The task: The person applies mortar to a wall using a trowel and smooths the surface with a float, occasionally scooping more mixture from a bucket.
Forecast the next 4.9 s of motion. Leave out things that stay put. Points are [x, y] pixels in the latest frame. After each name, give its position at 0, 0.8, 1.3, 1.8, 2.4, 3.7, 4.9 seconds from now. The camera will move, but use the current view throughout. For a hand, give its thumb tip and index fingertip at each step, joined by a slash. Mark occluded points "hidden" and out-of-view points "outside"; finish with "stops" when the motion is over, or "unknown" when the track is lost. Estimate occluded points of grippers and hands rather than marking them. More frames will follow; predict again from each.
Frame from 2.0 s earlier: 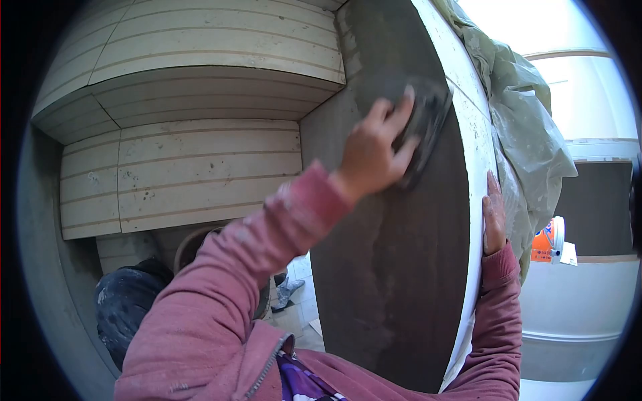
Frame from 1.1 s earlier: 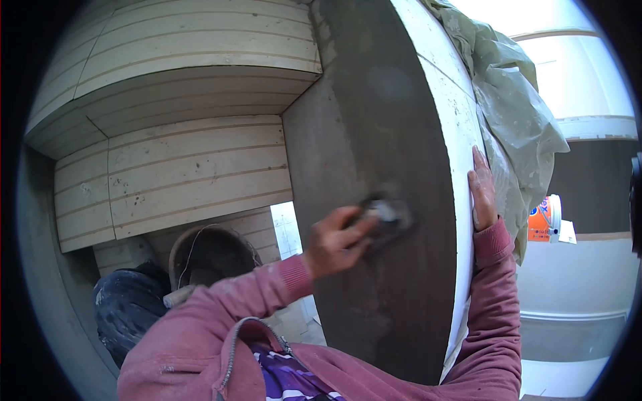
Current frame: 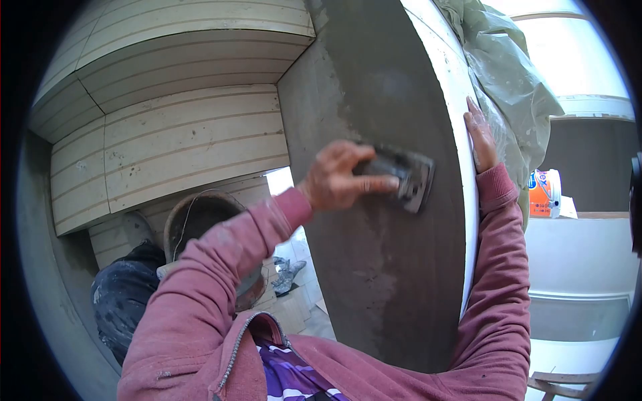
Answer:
dark rectangular plastering float: [399, 176] [387, 277] [319, 46] [428, 153] [425, 161] [390, 179] [424, 334]
left hand: [368, 175]/[395, 181] [355, 277]/[385, 267] [314, 46]/[304, 27] [401, 154]/[422, 112] [384, 168]/[406, 137] [379, 196]/[367, 165] [397, 339]/[415, 335]
right hand: [467, 112]/[469, 97] [466, 112]/[468, 97] [466, 114]/[468, 98] [468, 114]/[466, 97] [465, 112]/[468, 97] [482, 190]/[485, 173] [489, 230]/[494, 219]

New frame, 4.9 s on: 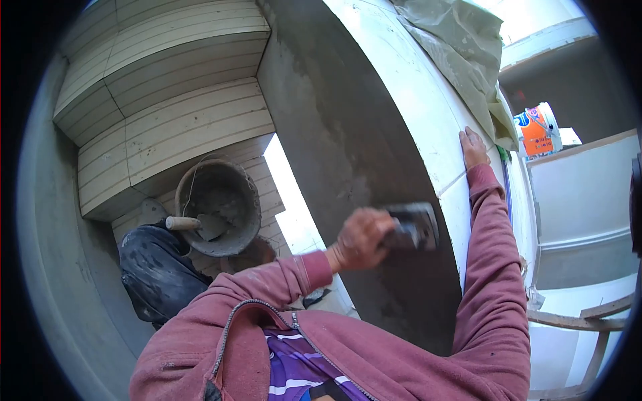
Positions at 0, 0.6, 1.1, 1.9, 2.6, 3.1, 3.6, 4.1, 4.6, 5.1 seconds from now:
dark rectangular plastering float: [409, 227] [295, 5] [276, 13] [241, 182] [217, 217] [228, 218] [222, 217] [229, 122] [256, 41] outside
left hand: [384, 243]/[394, 222] [293, 10]/outside [273, 10]/[273, 4] [230, 183]/[245, 171] [212, 212]/[220, 209] [220, 213]/[219, 213] [208, 219]/[217, 214] [210, 126]/[218, 104] [248, 42]/[243, 29] outside
right hand: [461, 134]/[466, 128] [463, 139]/[467, 130] [464, 142]/[468, 130] [458, 132]/[463, 124] [460, 128]/[459, 118] [463, 133]/[460, 123] [456, 132]/[453, 121] [438, 114]/[443, 107] [391, 37]/[406, 36] [396, 21]/[412, 28]

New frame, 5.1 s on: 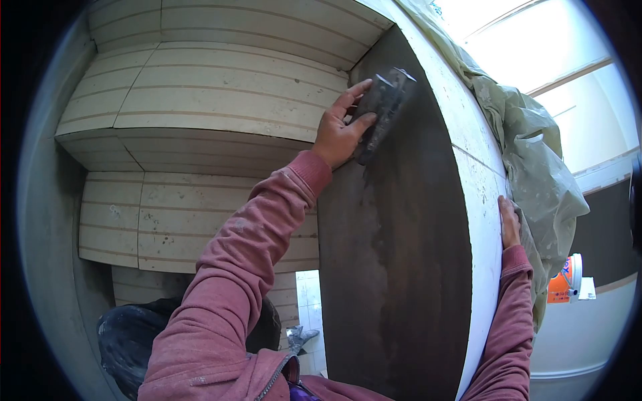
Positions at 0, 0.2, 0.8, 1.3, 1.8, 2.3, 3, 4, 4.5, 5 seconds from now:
dark rectangular plastering float: [383, 114] [403, 112] [421, 137] [462, 199] [416, 118] [422, 155] [438, 203] [233, 341] [240, 319] [238, 323]
left hand: [373, 118]/[369, 85] [390, 121]/[391, 89] [401, 140]/[406, 106] [436, 204]/[457, 172] [402, 126]/[405, 96] [408, 170]/[408, 134] [418, 207]/[432, 175] [222, 337]/[225, 318] [238, 312]/[232, 303] [229, 320]/[238, 319]
right hand: [501, 199]/[508, 200] [500, 197]/[508, 198] [502, 199]/[503, 194] [500, 201]/[503, 196] [498, 199]/[503, 194] [500, 202]/[501, 193] [501, 194]/[503, 193] [502, 213]/[495, 203] [500, 225]/[497, 209] [496, 227]/[497, 206]

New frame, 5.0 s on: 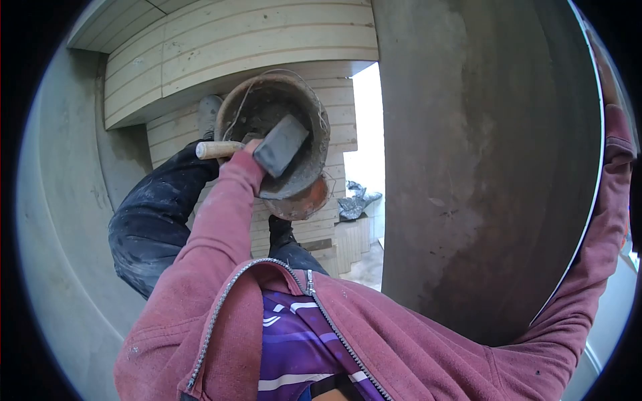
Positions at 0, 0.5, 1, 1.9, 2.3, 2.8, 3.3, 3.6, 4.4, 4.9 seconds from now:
dark rectangular plastering float: [281, 145] [285, 140] [284, 146] outside hidden hidden hidden hidden hidden hidden
left hand: [270, 143]/[280, 142] [275, 129]/[280, 125] [271, 152]/[282, 143] unknown

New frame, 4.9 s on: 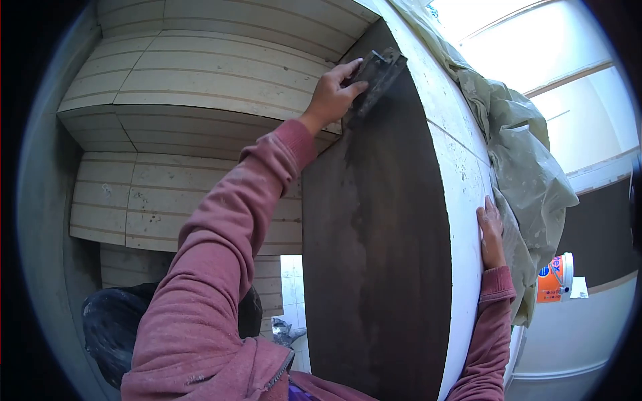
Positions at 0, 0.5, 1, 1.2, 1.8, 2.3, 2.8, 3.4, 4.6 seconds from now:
dark rectangular plastering float: [377, 82] [373, 51] [413, 208] [366, 95] [375, 66] [387, 148] [430, 223] [379, 74] [380, 99]
left hand: [364, 83]/[360, 61] [375, 45]/[377, 28] [392, 201]/[416, 168] [354, 99]/[351, 77] [369, 60]/[370, 44] [369, 159]/[375, 123] [404, 231]/[426, 200] [374, 69]/[364, 58] [369, 96]/[372, 73]

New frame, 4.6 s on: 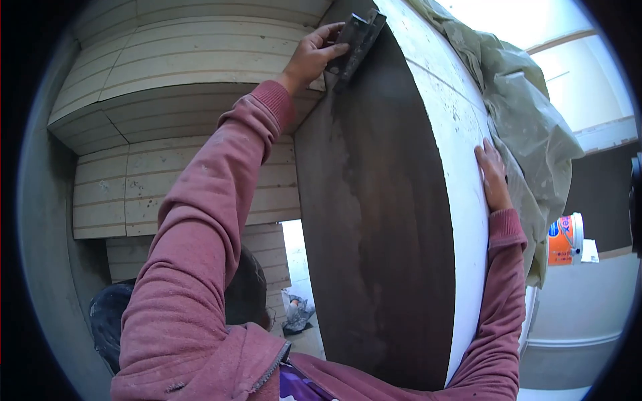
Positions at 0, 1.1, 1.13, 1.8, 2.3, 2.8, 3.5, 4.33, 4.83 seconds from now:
dark rectangular plastering float: [356, 48] outside outside outside [217, 298] [231, 284] [309, 314] [406, 270] [410, 289]
left hand: [343, 46]/[345, 25] outside outside/[509, 397] outside/[393, 394] [215, 291]/[213, 279] [228, 280]/[224, 275] [298, 329]/[299, 283] [396, 292]/[404, 247] [390, 314]/[404, 281]
right hand: [479, 163]/[474, 146] [493, 213]/[505, 204] [495, 214]/[506, 205] [494, 211]/[510, 203] [494, 219]/[507, 201] [468, 246]/[486, 223] [486, 236]/[509, 222] unknown

